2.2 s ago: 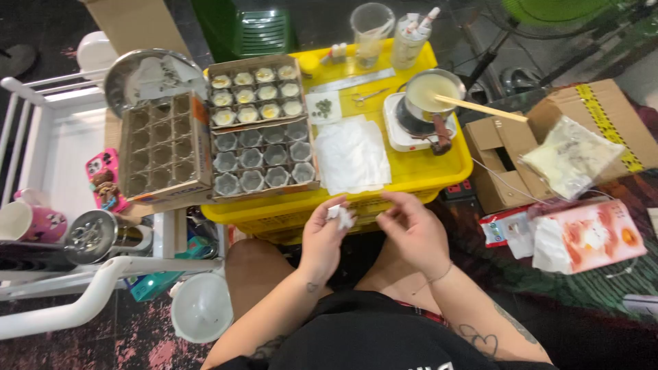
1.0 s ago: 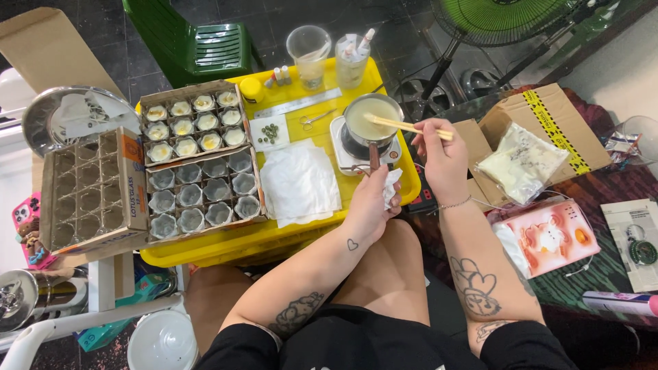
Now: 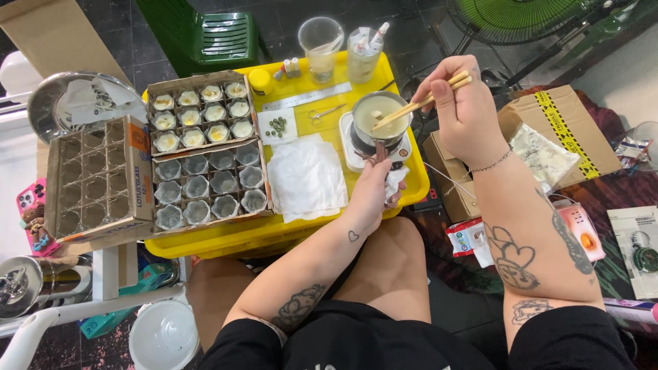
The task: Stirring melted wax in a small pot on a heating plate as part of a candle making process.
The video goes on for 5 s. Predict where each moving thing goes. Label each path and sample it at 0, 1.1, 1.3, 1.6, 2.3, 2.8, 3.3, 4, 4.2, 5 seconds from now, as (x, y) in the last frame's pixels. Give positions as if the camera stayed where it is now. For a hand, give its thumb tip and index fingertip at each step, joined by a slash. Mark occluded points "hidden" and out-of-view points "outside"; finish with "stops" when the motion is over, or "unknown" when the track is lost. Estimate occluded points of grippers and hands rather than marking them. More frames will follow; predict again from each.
pair of wooden chopsticks: (423, 102) (445, 92) (443, 96) (437, 96) (420, 94) (434, 95) (389, 109) (430, 79) (412, 78) (379, 120)
left hand: (386, 161)/(390, 157) (386, 164)/(395, 162) (387, 165)/(396, 162) (385, 165)/(391, 164) (383, 157)/(389, 167) (385, 158)/(389, 169) stops
right hand: (435, 79)/(436, 80) (467, 68)/(472, 69) (467, 73)/(467, 78) (451, 75)/(449, 84) (429, 69)/(424, 85) (452, 68)/(445, 86) (386, 88)/(389, 99) (456, 37)/(447, 58) (427, 35)/(423, 59) (382, 96)/(386, 106)

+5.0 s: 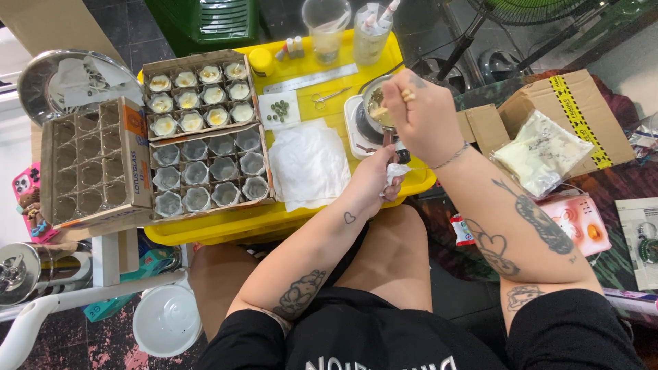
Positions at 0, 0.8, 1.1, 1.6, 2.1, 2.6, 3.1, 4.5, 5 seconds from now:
pair of wooden chopsticks: (386, 107) (414, 63) (374, 71) (377, 44) (408, 43) (423, 76) (409, 54) (452, 82) (429, 72)
right hand: (388, 82)/(393, 93) (426, 12)/(423, 35) (359, 37)/(369, 57) (367, 3)/(370, 25) outside/(407, 28) (433, 31)/(431, 69) outside/(420, 36) (490, 27)/(474, 57) (444, 26)/(443, 56)

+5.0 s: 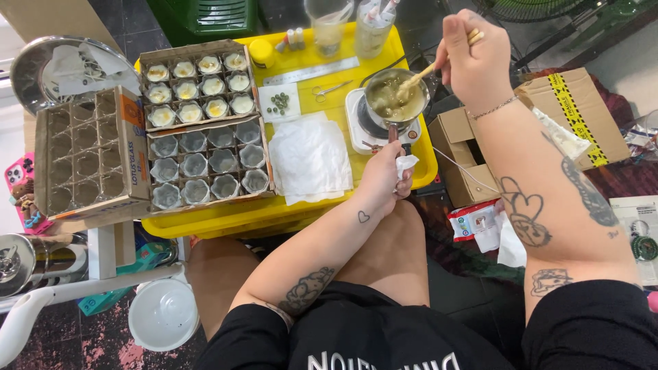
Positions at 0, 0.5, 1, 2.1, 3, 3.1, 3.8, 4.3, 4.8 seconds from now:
pair of wooden chopsticks: (433, 67) (418, 71) (433, 60) (416, 76) (433, 81) (436, 76) (438, 66) (423, 79) (427, 69)
right hand: (449, 21)/(447, 52) (421, 27)/(428, 55) (437, 13)/(442, 50) (425, 22)/(429, 57) (440, 30)/(438, 51) (441, 24)/(439, 44) (441, 20)/(441, 45) (426, 13)/(429, 43) (441, 18)/(430, 55)

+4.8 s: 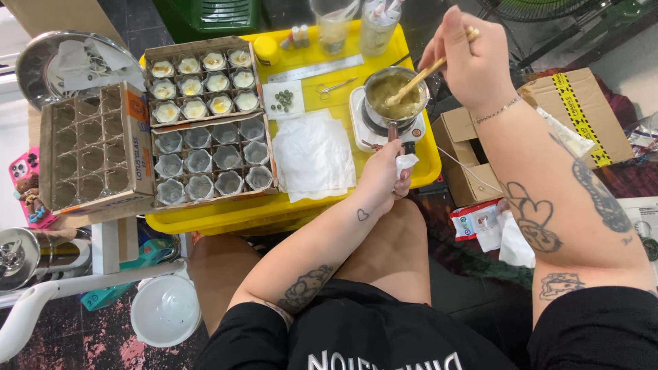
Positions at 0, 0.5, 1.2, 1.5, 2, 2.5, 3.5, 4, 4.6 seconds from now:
pair of wooden chopsticks: (433, 68) (414, 109) (458, 78) (448, 77) (449, 82) (430, 78) (425, 45) (394, 64) (424, 48)
right hand: (448, 17)/(436, 53) (400, 113)/(406, 106) (464, 53)/(468, 81) (455, 48)/(458, 76) (455, 37)/(462, 73) (435, 31)/(435, 70) (427, 7)/(431, 24) (382, 26)/(402, 48) (441, 1)/(437, 28)

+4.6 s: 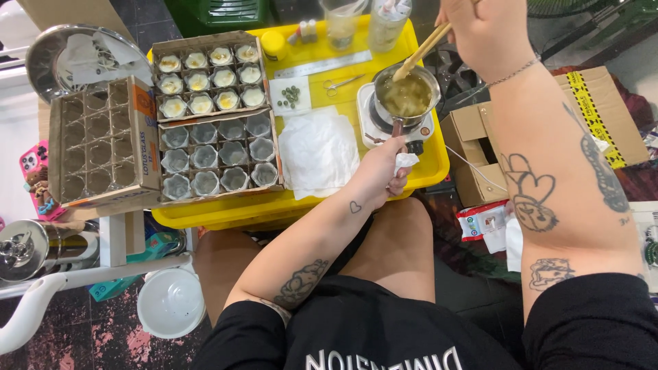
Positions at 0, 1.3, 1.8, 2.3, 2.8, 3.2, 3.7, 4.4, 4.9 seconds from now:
pair of wooden chopsticks: (432, 41) (448, 65) (449, 65) (440, 75) (431, 64) (449, 61) (431, 83) (454, 57) (425, 86)
right hand: outside/(446, 20) (456, 13)/(464, 43) (454, 19)/(468, 49) (433, 29)/(450, 61) (434, 8)/(451, 46) (437, 20)/(466, 47) (413, 42)/(436, 68) (466, 5)/(470, 41) (416, 70)/(425, 81)

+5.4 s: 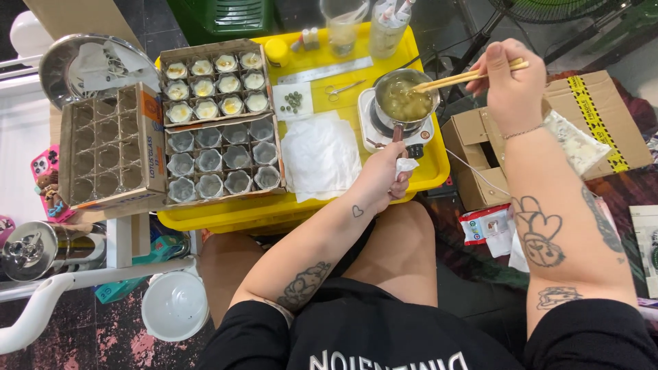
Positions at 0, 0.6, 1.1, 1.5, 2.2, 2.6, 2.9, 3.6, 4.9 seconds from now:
pair of wooden chopsticks: (470, 76) (478, 80) (472, 91) (461, 80) (449, 95) (464, 103) (444, 118) stops
right hand: (492, 45)/(480, 72) (516, 37)/(495, 74) (521, 48)/(495, 84) (497, 51)/(481, 70) (450, 96)/(456, 92) (462, 113)/(466, 109) (446, 128)/(448, 124) (445, 115)/(452, 110) (445, 123)/(445, 114)

